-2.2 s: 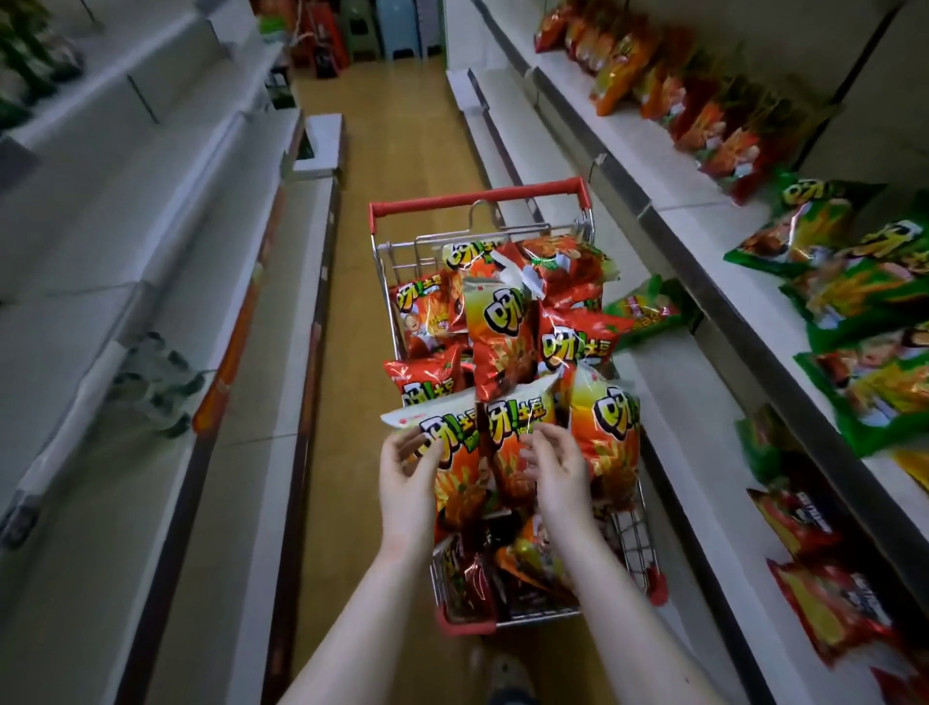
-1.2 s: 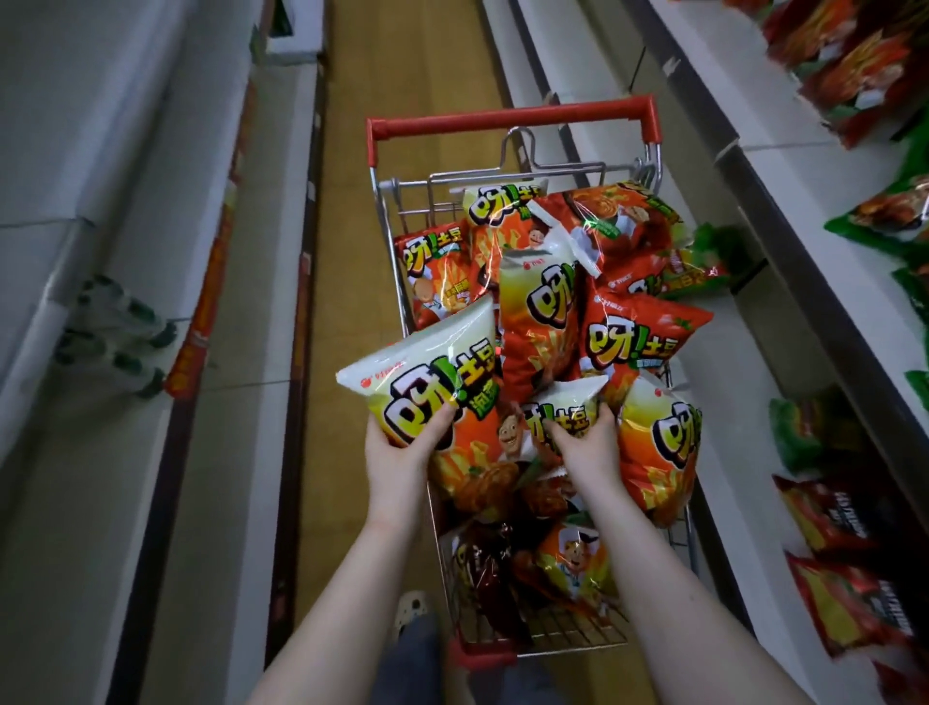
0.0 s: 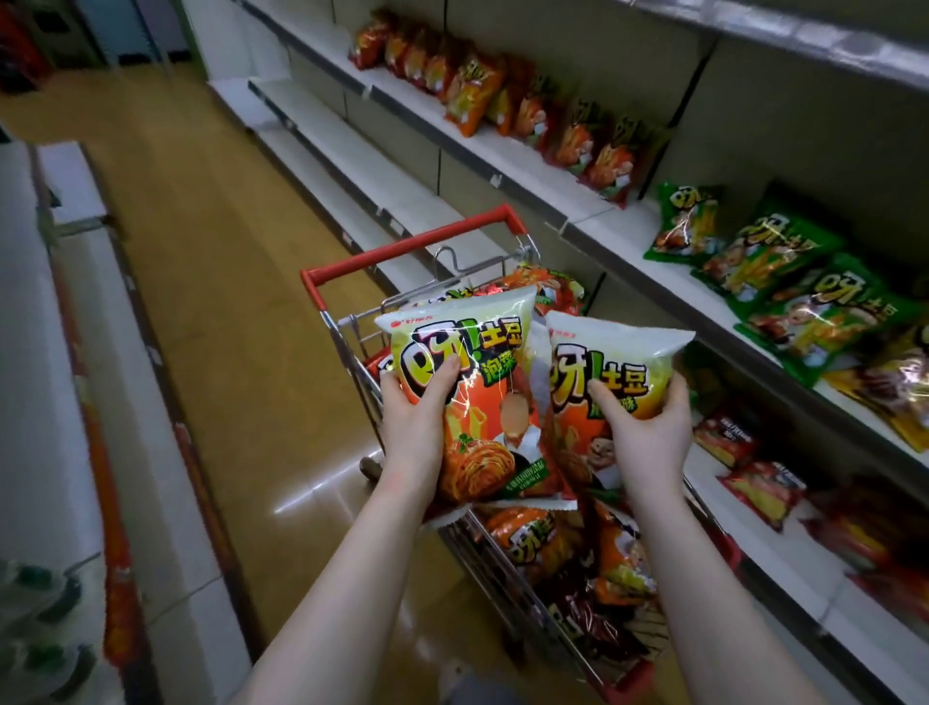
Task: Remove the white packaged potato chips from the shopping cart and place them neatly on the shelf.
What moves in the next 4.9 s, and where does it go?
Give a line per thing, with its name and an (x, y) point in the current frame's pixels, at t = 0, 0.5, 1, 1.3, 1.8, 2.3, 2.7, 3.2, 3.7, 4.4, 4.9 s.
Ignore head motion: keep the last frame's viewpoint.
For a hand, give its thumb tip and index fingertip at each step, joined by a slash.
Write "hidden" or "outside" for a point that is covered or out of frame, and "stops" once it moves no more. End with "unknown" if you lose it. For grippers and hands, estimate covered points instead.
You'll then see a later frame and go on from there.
white and orange chip bag: (476, 400) (396, 243) (311, 169) (245, 106) (336, 66) (459, 74) (497, 97) (525, 119) (528, 127) stops
white and orange chip bag: (610, 400) (498, 254) (402, 182) (336, 133) (408, 109) (503, 113) (538, 130) (566, 142) (568, 154) (558, 164) (558, 164)
left hand: (461, 345)/(411, 349) (384, 170)/(348, 199) (284, 117)/(273, 127) (210, 37)/(211, 64) (316, 4)/(320, 23) (444, 30)/(445, 31) (486, 60)/(487, 57) (517, 93)/(513, 85) (516, 105)/(513, 93) (517, 77)/(515, 79) (544, 123)/(549, 125)
right hand: (593, 380)/(639, 362) (486, 209)/(541, 209) (383, 131)/(428, 133) (310, 85)/(343, 87) (377, 55)/(422, 70) (480, 69)/(516, 83) (518, 95)/(547, 102) (548, 105)/(581, 116) (555, 120)/(583, 131) (534, 86)/(562, 105) (541, 140)/(565, 168)

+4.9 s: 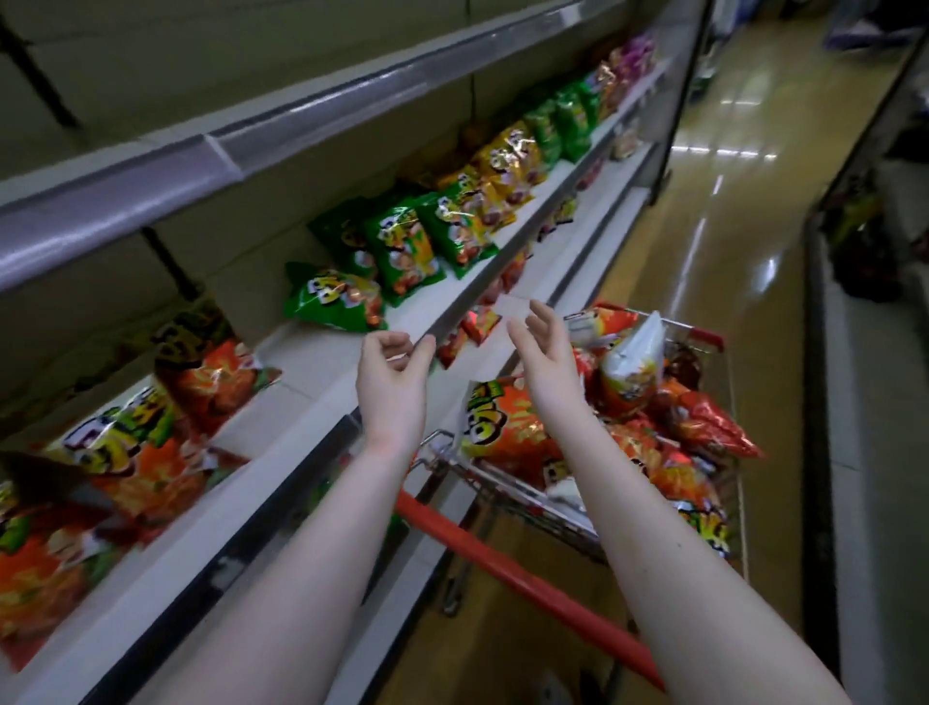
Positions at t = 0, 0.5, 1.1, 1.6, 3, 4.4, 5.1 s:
white and orange chip bag: (505, 422) (505, 422) (511, 419) (536, 387) (583, 322) outside (143, 467)
white and orange chip bag: (633, 366) (633, 366) (633, 366) (639, 352) (643, 332) (216, 410) (261, 365)
left hand: (428, 333)/(410, 336) (555, 364)/(524, 366) (547, 399)/(531, 432) (565, 372)/(526, 398) (600, 309)/(560, 317) outside (145, 471)/(63, 507)
right hand: (511, 313)/(531, 296) (585, 333)/(583, 327) (567, 363)/(567, 349) (663, 349)/(672, 340) (622, 349)/(648, 367) (127, 431)/(219, 372) (239, 367)/(280, 336)

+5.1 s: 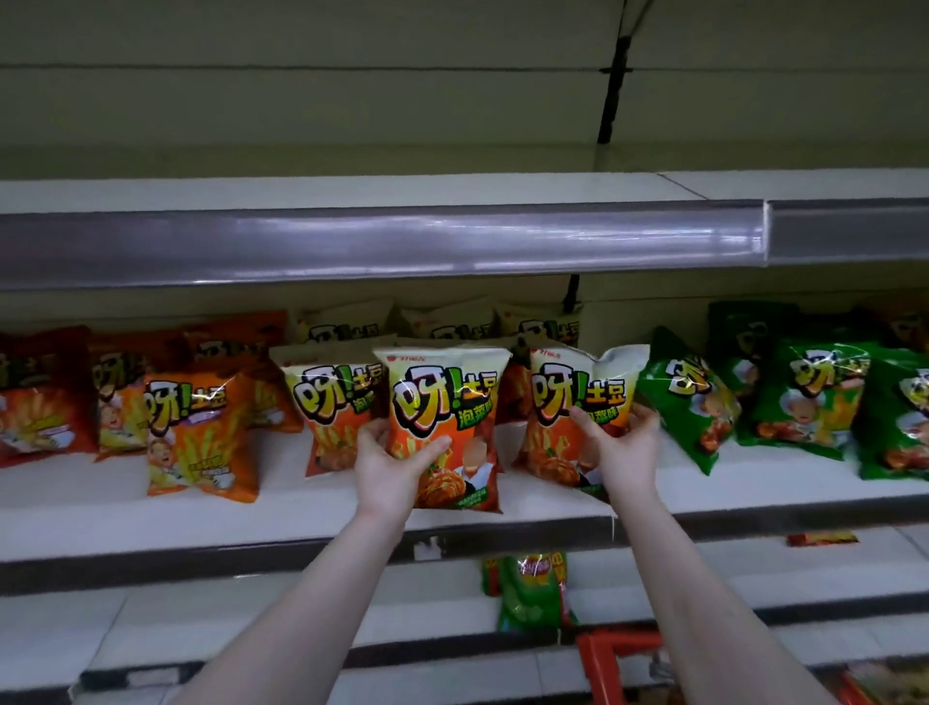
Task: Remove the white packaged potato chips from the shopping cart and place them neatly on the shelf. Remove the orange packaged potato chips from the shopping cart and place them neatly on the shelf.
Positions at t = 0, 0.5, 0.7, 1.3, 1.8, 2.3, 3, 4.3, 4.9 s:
white and orange chip bag: (447, 426) (446, 434) (445, 449) (448, 452) (455, 466) stops
white and orange chip bag: (581, 414) (558, 405) stops
left hand: (448, 436)/(392, 412) (456, 450)/(410, 418) (456, 460)/(415, 431) (451, 458)/(399, 425) (454, 431)/(430, 390) (894, 689)/(909, 626) outside outside outside
right hand: (568, 407)/(617, 402) (558, 394)/(579, 388) (560, 389)/(574, 383) (568, 397)/(624, 382) (591, 429)/(654, 412) outside outside outside outside

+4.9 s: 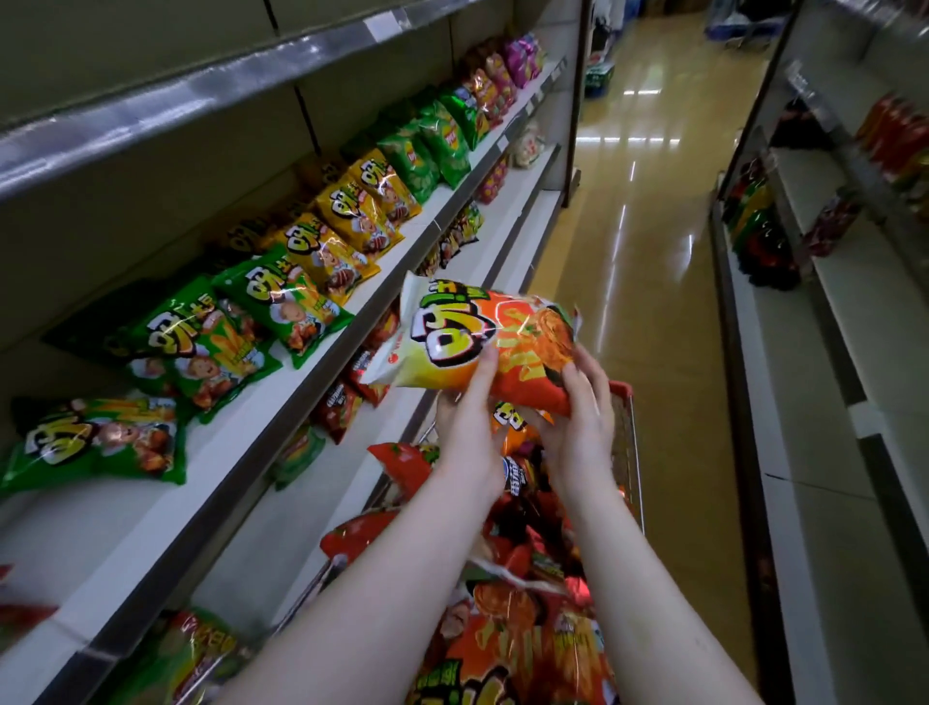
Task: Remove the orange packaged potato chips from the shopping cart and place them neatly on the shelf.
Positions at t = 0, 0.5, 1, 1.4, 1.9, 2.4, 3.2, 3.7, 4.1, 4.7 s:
white and orange chip bag: (479, 346) (376, 450) (356, 664) (335, 684) outside outside hidden hidden hidden outside
white and orange chip bag: (479, 654) (479, 654) (493, 641) (506, 656) (493, 455) (347, 527) (12, 691) outside outside outside
left hand: (497, 350)/(476, 352) (362, 449)/(387, 429) (294, 650)/(368, 634) (293, 703)/(338, 669) outside/(278, 659) unknown
right hand: (559, 362)/(564, 346) (545, 480)/(525, 497) (452, 697)/outside outside/(503, 684) (389, 693)/(423, 601) (274, 638)/(271, 606) outside unknown

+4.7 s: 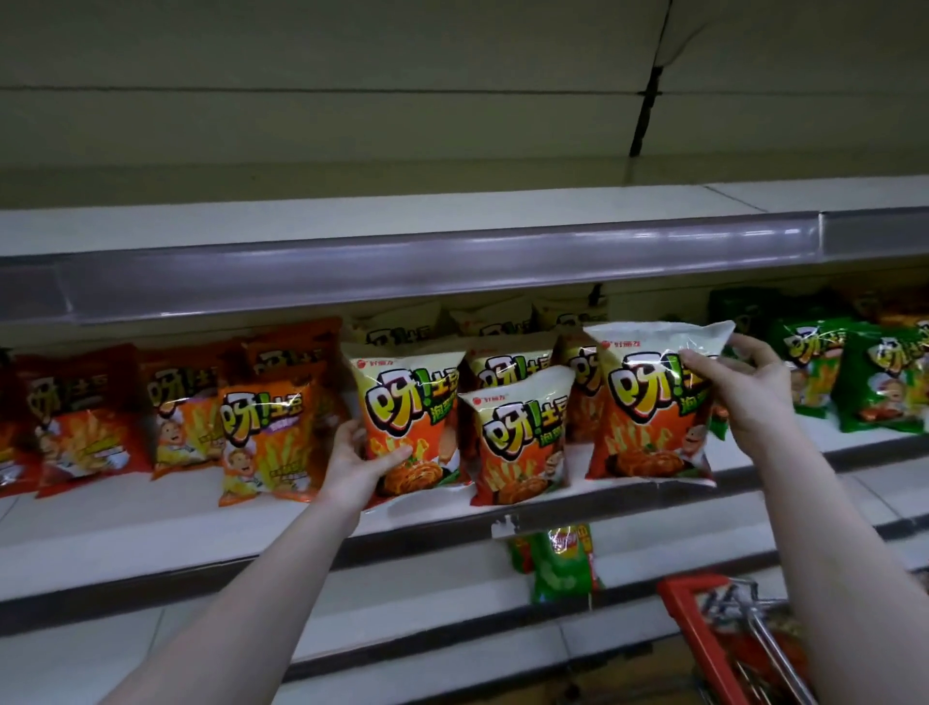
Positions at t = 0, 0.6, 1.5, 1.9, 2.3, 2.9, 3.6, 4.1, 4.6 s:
white and orange chip bag: (411, 419) (410, 432) (404, 437) (398, 443) (400, 438) (400, 438) hidden hidden hidden
white and orange chip bag: (656, 403) (614, 415) (613, 421) (612, 418) (613, 420) (609, 428) stops
left hand: (417, 445)/(372, 414) (422, 454)/(382, 423) (401, 432)/(375, 418) (399, 440)/(358, 452) (486, 416)/(461, 415) (817, 526)/(800, 501) outside outside outside
right hand: (682, 352)/(719, 336) (639, 375)/(663, 362) (646, 389)/(668, 400) (644, 411)/(661, 412) (652, 420)/(671, 412) (922, 579)/(926, 564) outside outside outside

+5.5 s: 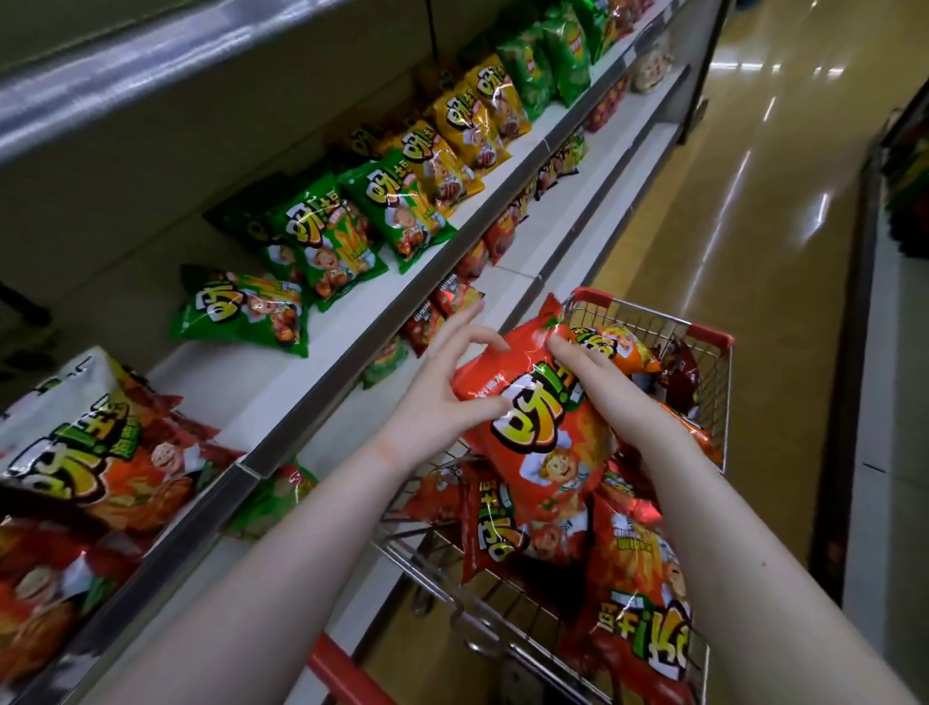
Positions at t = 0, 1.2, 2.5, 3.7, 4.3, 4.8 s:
red-orange chip bag: (537, 414) (628, 367) (162, 653) hidden hidden hidden
red-orange chip bag: hidden (511, 395) outside hidden hidden hidden
left hand: (518, 398)/(513, 354) (514, 414)/(496, 408) outside unknown
right hand: (535, 337)/(519, 348) (638, 328)/(656, 333) (89, 620)/(191, 527) unknown

